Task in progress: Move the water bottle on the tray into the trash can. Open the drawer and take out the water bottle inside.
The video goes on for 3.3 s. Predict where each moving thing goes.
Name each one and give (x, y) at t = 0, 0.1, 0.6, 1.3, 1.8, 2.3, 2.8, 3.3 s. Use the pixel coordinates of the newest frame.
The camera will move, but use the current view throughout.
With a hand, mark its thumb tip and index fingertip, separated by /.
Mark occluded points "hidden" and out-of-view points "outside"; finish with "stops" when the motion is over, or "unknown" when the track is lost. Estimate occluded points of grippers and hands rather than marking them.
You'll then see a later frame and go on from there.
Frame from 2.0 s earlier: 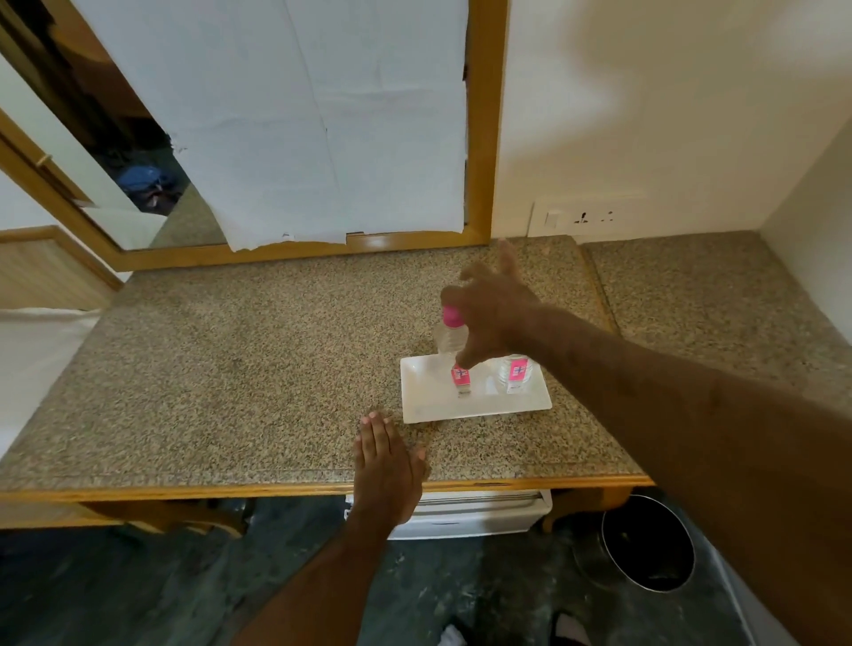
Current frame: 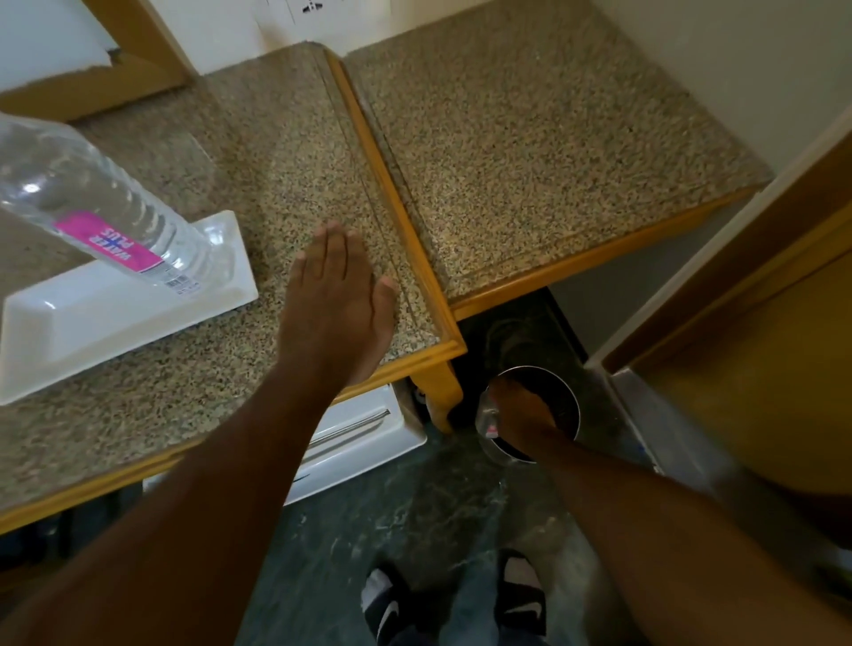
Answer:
clear water bottle with pink cap: (490, 421) (496, 412) (520, 406) stops
white mini fridge door: (357, 456) (357, 456) (357, 456) (357, 456) (329, 459) (328, 460) (326, 461) (326, 483)
left hand: (383, 278)/(350, 236) (383, 278)/(350, 236) (382, 282)/(350, 242) (215, 544)/(198, 517) (225, 513)/(208, 493) (219, 517)/(208, 494) (218, 517)/(208, 493) (223, 574)/(217, 536)
right hand: (505, 406)/(498, 392) (505, 403)/(500, 388) (499, 427)/(499, 418) (320, 478)/(320, 460) (310, 472)/(309, 446) (317, 469)/(314, 446) (319, 470)/(315, 448) (333, 485)/(319, 463)

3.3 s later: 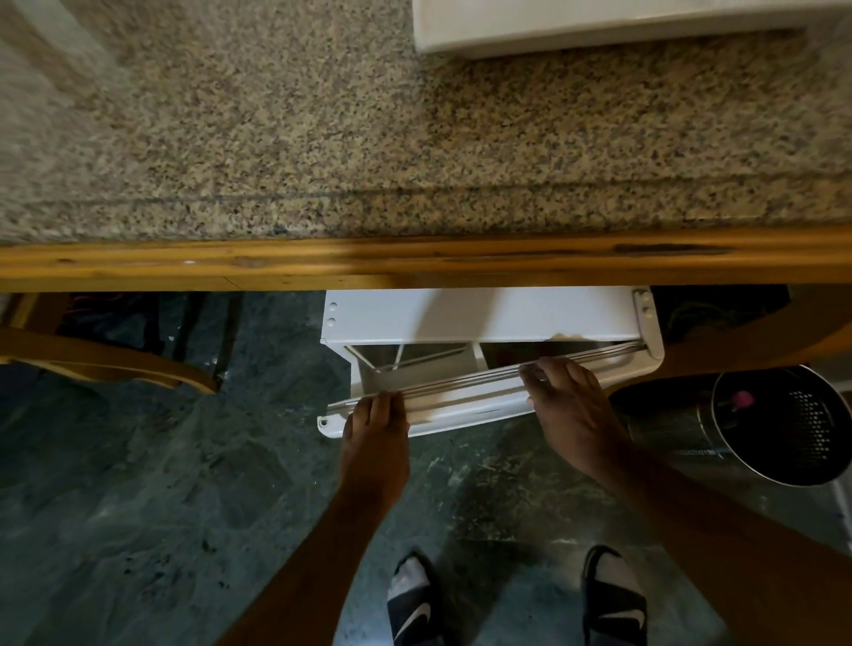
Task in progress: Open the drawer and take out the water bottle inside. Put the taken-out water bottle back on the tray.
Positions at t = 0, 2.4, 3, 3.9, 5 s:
white mini fridge door: (473, 400) (640, 549) (640, 549) (517, 492) (477, 393)
clear water bottle with pink cap: hidden (544, 440) (516, 456) (346, 496) (378, 425)
clear water bottle with pink cap: hidden (561, 469) (799, 476) (579, 524) (529, 441)
left hand: (391, 449)/(391, 406) (548, 450)/(554, 420) (512, 466)/(490, 443) (332, 504)/(310, 496) (368, 408)/(343, 396)
right hand: (543, 406)/(531, 373) (572, 473)/(583, 457) (836, 510)/(812, 423) (578, 506)/(568, 446) (539, 440)/(522, 374)

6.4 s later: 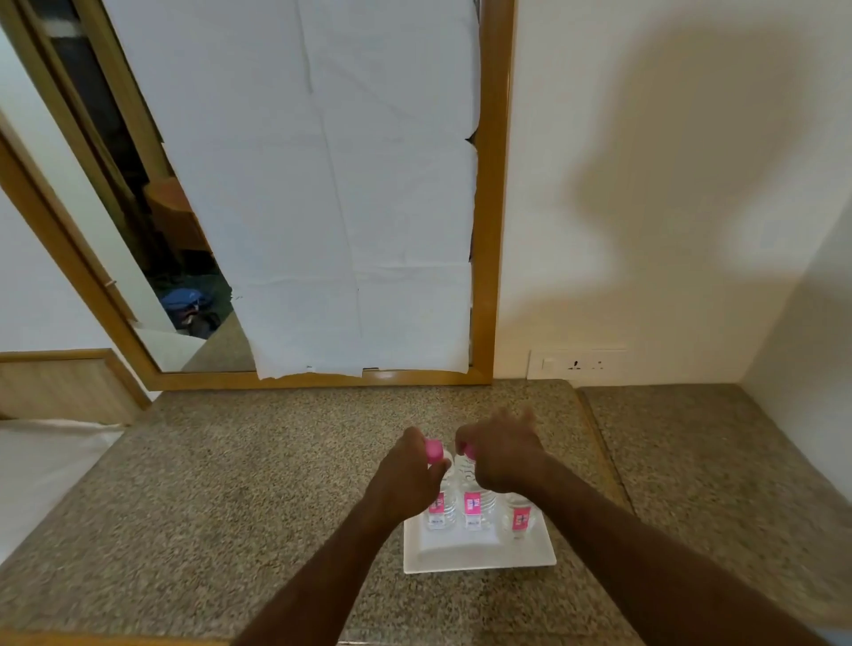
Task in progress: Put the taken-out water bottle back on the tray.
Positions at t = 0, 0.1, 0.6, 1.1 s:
clear water bottle with pink cap: (437, 490) (439, 494) (441, 501) (442, 510)
clear water bottle with pink cap: (474, 493) (475, 496) (477, 501) (479, 510)
left hand: (445, 458)/(427, 446) (447, 462)/(429, 451) (448, 467)/(427, 455) (445, 426)/(425, 410)
right hand: (483, 466)/(461, 446) (487, 468)/(463, 448) (486, 470)/(460, 448) (476, 463)/(473, 418)

